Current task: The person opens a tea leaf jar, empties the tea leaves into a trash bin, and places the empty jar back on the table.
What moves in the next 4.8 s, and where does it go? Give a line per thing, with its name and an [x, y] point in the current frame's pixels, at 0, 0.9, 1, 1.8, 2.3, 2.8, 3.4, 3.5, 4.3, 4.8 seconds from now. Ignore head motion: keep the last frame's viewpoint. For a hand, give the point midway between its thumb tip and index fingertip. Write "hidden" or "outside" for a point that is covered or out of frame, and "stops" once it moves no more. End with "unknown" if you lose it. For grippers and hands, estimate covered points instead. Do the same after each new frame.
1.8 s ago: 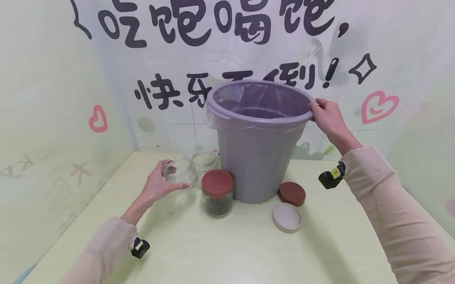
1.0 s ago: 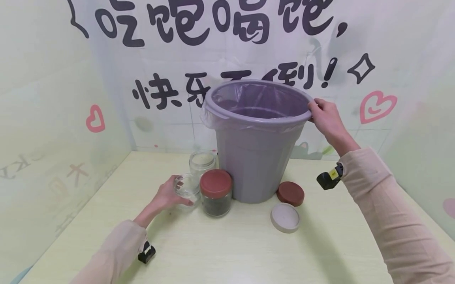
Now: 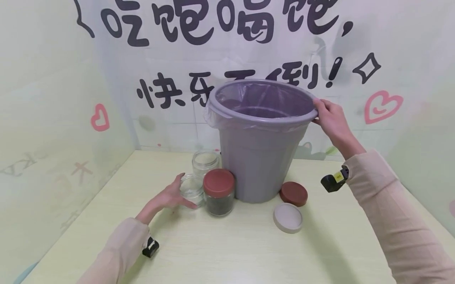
large glass tea jar: [219, 198] [219, 198] [219, 198] [220, 198] [225, 203] [238, 211] [246, 215] stops
large red-brown jar lid: [219, 182] [219, 182] [219, 182] [220, 182] [225, 188] [239, 196] [247, 200] stops
left hand: [184, 188] [193, 182] [198, 184] [210, 186] [217, 191] [229, 199] [242, 206] stops
right hand: [305, 101] [293, 176] [284, 183] [239, 196] [231, 196] [234, 196] stops

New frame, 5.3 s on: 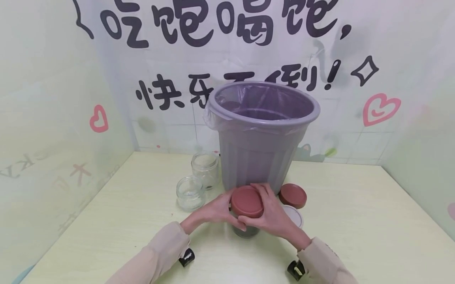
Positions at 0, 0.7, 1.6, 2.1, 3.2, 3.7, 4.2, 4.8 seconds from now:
large red-brown jar lid: [247, 201] [246, 202] [246, 201] [246, 202] [246, 200] [248, 198] [269, 201] [313, 216]
right hand: [238, 200] [237, 200] [238, 200] [240, 200] [239, 200] [240, 196] [259, 199] [304, 217]

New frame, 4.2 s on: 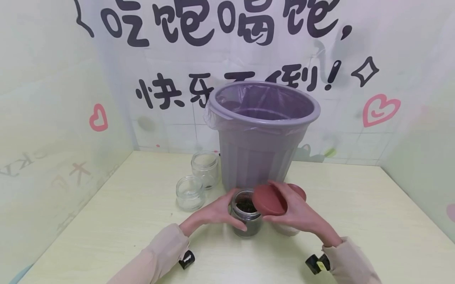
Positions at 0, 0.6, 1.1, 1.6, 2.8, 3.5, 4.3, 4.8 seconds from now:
large glass tea jar: [246, 214] [248, 214] [248, 214] [248, 214] [216, 184] [182, 125] [211, 68] [224, 65]
large red-brown jar lid: [269, 200] [313, 216] stops
left hand: [241, 210] [240, 211] [241, 214] [241, 215] [211, 185] [179, 126] [201, 72] [214, 68]
right hand: [259, 199] [304, 217] [303, 219] [300, 217] [301, 149] [306, 103] [297, 97] [292, 98]

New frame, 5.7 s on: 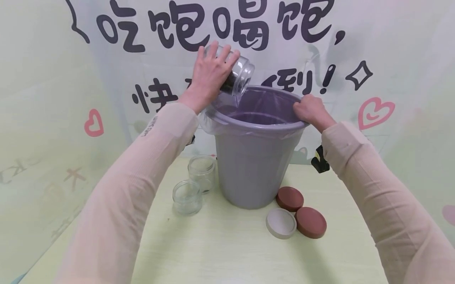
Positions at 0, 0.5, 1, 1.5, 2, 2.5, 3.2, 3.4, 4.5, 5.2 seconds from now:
large glass tea jar: [230, 71] [232, 69] [232, 67] [232, 65] [233, 66] [234, 68] [238, 69] [240, 70] [245, 83] [243, 82]
left hand: [219, 67] [221, 66] [223, 63] [227, 61] [231, 62] [234, 65] [239, 66] [242, 68] [240, 82] [242, 83]

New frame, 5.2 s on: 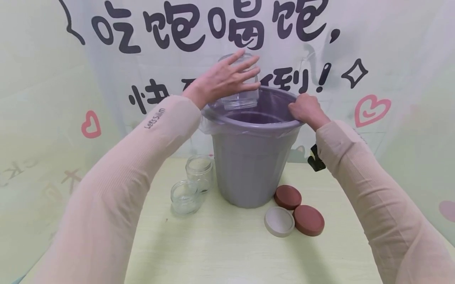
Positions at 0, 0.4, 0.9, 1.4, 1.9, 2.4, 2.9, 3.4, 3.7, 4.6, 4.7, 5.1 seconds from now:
large glass tea jar: [238, 81] [239, 84] [241, 92] [245, 93] [243, 85] [230, 75] [208, 65] [178, 84] [171, 113] [207, 191] [212, 196] [217, 203]
left hand: [238, 82] [237, 81] [241, 92] [240, 96] [238, 90] [227, 69] [199, 69] [174, 88] [168, 114] [202, 192] [205, 197] [209, 203]

